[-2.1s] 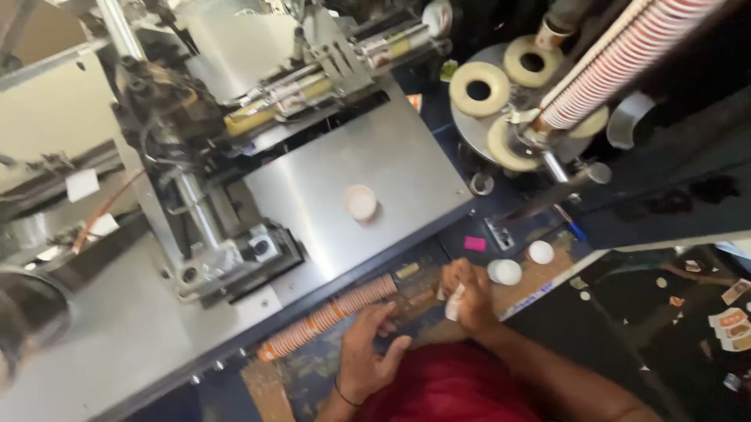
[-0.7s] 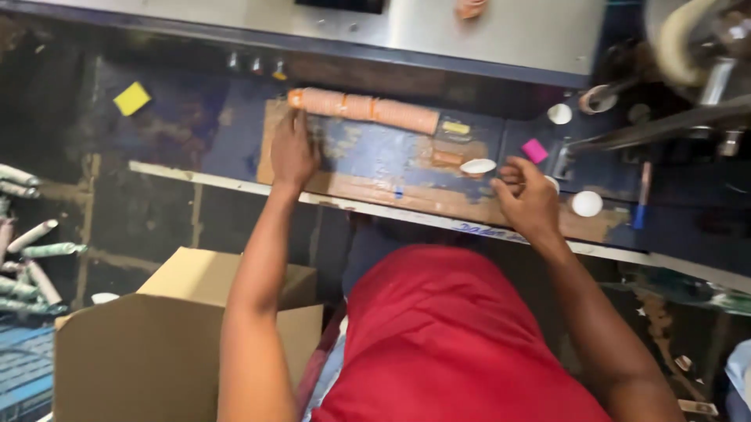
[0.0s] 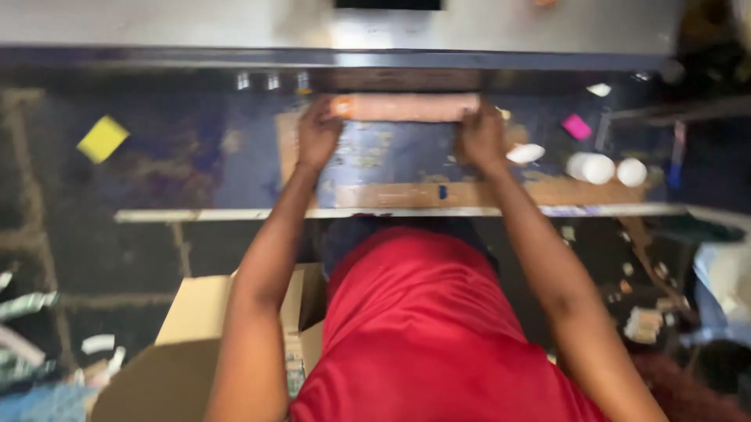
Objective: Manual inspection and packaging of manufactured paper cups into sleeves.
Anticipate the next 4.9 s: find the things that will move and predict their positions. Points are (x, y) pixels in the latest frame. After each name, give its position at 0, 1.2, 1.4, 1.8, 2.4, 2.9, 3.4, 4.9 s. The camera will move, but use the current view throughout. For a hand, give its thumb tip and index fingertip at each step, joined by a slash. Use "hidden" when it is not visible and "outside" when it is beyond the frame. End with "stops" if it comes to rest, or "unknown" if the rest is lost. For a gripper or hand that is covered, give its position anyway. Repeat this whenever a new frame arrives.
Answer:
long orange paper cup stack: (405, 108) (385, 96) stops
flattened paper cup: (524, 154) (430, 191) (424, 194) (401, 211) (382, 211) (377, 197) (376, 197) outside
single damaged paper cup: (672, 62) (672, 62) (672, 62) (672, 62) (672, 62) (661, 45) hidden hidden
left hand: (333, 123)/(331, 100) (424, 184)/(432, 173) (417, 184)/(430, 179) (392, 179)/(392, 203) (376, 181)/(378, 208) (371, 165)/(373, 192) (370, 164)/(373, 190) outside
right hand: (465, 111)/(473, 96) (560, 197)/(569, 183) (599, 163)/(609, 156) (584, 128)/(592, 121) (589, 61)/(595, 59) (589, 69)/(594, 70) (587, 71)/(596, 71) outside

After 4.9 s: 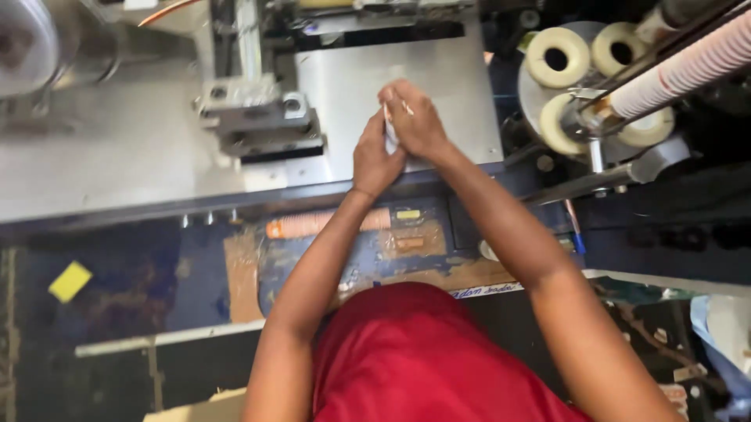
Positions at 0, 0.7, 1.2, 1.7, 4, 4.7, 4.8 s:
short orange paper cup stack: (391, 103) (380, 145) (382, 190) (401, 222) hidden hidden hidden
long white and orange striped cup stack: (681, 70) (681, 70) (681, 70) (681, 70) (714, 205) (383, 225) (374, 219)
left hand: (405, 141)/(389, 106) (373, 146)/(371, 131) (390, 193)/(387, 169) (384, 214)/(398, 182) (372, 342)/(343, 286) (384, 187)/(351, 136) (373, 171)/(343, 129)
right hand: (389, 92)/(384, 97) (379, 140)/(394, 136) (396, 182)/(387, 155) (416, 191)/(390, 209) (675, 301)/(723, 164) (452, 329)/(437, 256) (494, 310)/(496, 243)

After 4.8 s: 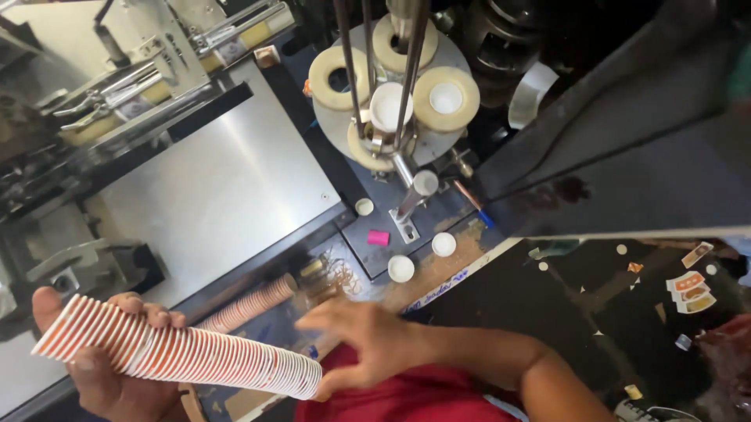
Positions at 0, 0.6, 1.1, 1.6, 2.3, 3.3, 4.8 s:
long white and orange striped cup stack: (182, 352) (217, 304) (228, 278) (235, 323) (265, 261) (299, 386) (319, 249)
left hand: (87, 353)/(58, 308) (195, 300)/(198, 260) (196, 322)/(188, 269) (124, 317)/(173, 269) (239, 352)/(266, 320) outside/(250, 394) (288, 371)/(266, 319)
right hand: (328, 396)/(303, 323) (166, 283)/(148, 198) (162, 268)/(139, 217) (122, 244)/(111, 187) (203, 262)/(196, 235) (253, 294)/(242, 257) (266, 272)/(272, 180)

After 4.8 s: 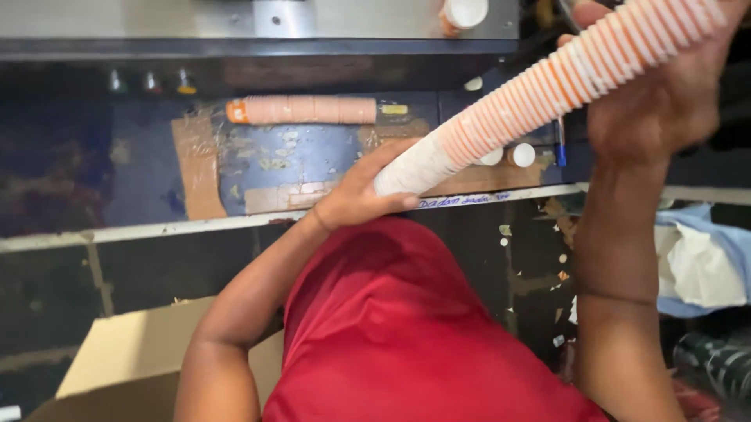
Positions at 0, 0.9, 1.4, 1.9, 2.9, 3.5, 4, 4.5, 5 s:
long white and orange striped cup stack: (516, 108) (509, 155) (435, 173) (409, 177) (456, 145) (363, 170) (335, 167) (309, 184) (311, 181)
left hand: (415, 204)/(420, 143) (407, 204)/(396, 157) (401, 207)/(389, 161) (382, 210)/(370, 168) (384, 203)/(374, 159) (311, 190)/(320, 158) (285, 199)/(286, 167) (298, 207)/(300, 171) (338, 203)/(332, 170)
right hand: (669, 55)/outside (556, 142)/(644, 52) (601, 141)/(616, 50) unknown

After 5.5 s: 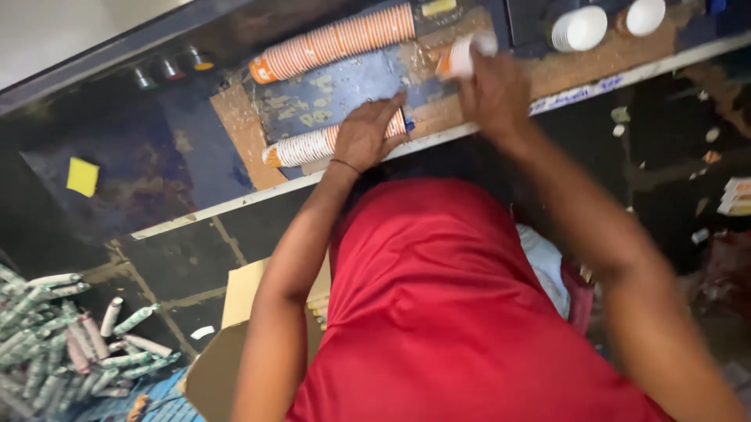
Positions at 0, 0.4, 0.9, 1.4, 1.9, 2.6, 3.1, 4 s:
long white and orange striped cup stack: (334, 141) (348, 128) (359, 99) (379, 85) (381, 97) (317, 146) (308, 115) (308, 115)
short white-rimmed paper cup stack: (465, 56) outside stops
left hand: (407, 139)/(398, 99) (360, 149)/(349, 107) (275, 149)/(270, 140) (274, 165)/(238, 124) (300, 158)/(280, 134) (429, 149)/(427, 110) (639, 150)/(670, 126) outside
right hand: (454, 79)/(466, 50) (458, 76)/(463, 48) (420, 106)/(414, 86) (448, 70)/(446, 50) (449, 86)/(445, 71) (588, 117)/(590, 112) outside (699, 210)/(702, 200)

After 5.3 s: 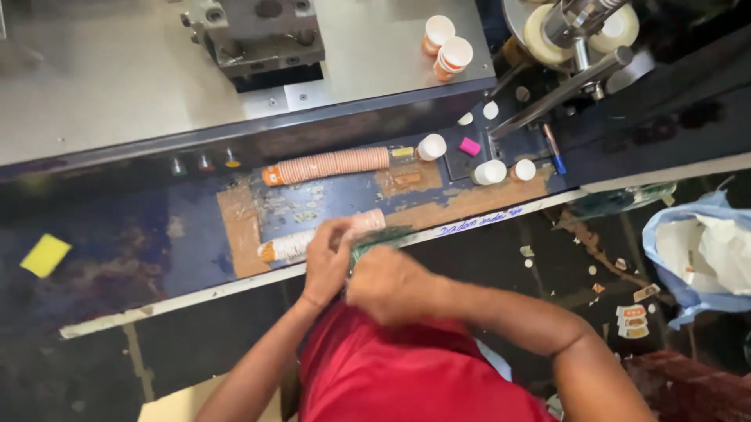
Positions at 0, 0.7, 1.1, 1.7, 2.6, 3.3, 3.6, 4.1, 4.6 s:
long white and orange striped cup stack: (319, 238) (322, 243) (321, 215) (353, 212) (399, 207) (407, 224) (367, 237) (395, 251) (429, 249)
clear plastic sleeve with green print: (373, 244) (306, 277) (265, 238) (285, 245) (410, 224) (417, 240) (369, 246) (394, 260) (450, 239)
left hand: (352, 232)/(357, 229) (295, 263)/(284, 237) (308, 227)/(314, 209) (363, 217)/(338, 184) (391, 194)/(399, 194) (397, 208)/(401, 206) (370, 219)/(372, 216) (407, 229)/(408, 209) (449, 257)/(444, 230)
right hand: (360, 303)/(360, 296) (373, 233)/(362, 213) (349, 232)/(348, 200) (357, 224)/(365, 192) (432, 214)/(423, 215) (440, 212)/(439, 217) (397, 224)/(396, 220) (467, 173)/(465, 176) (474, 250)/(488, 245)

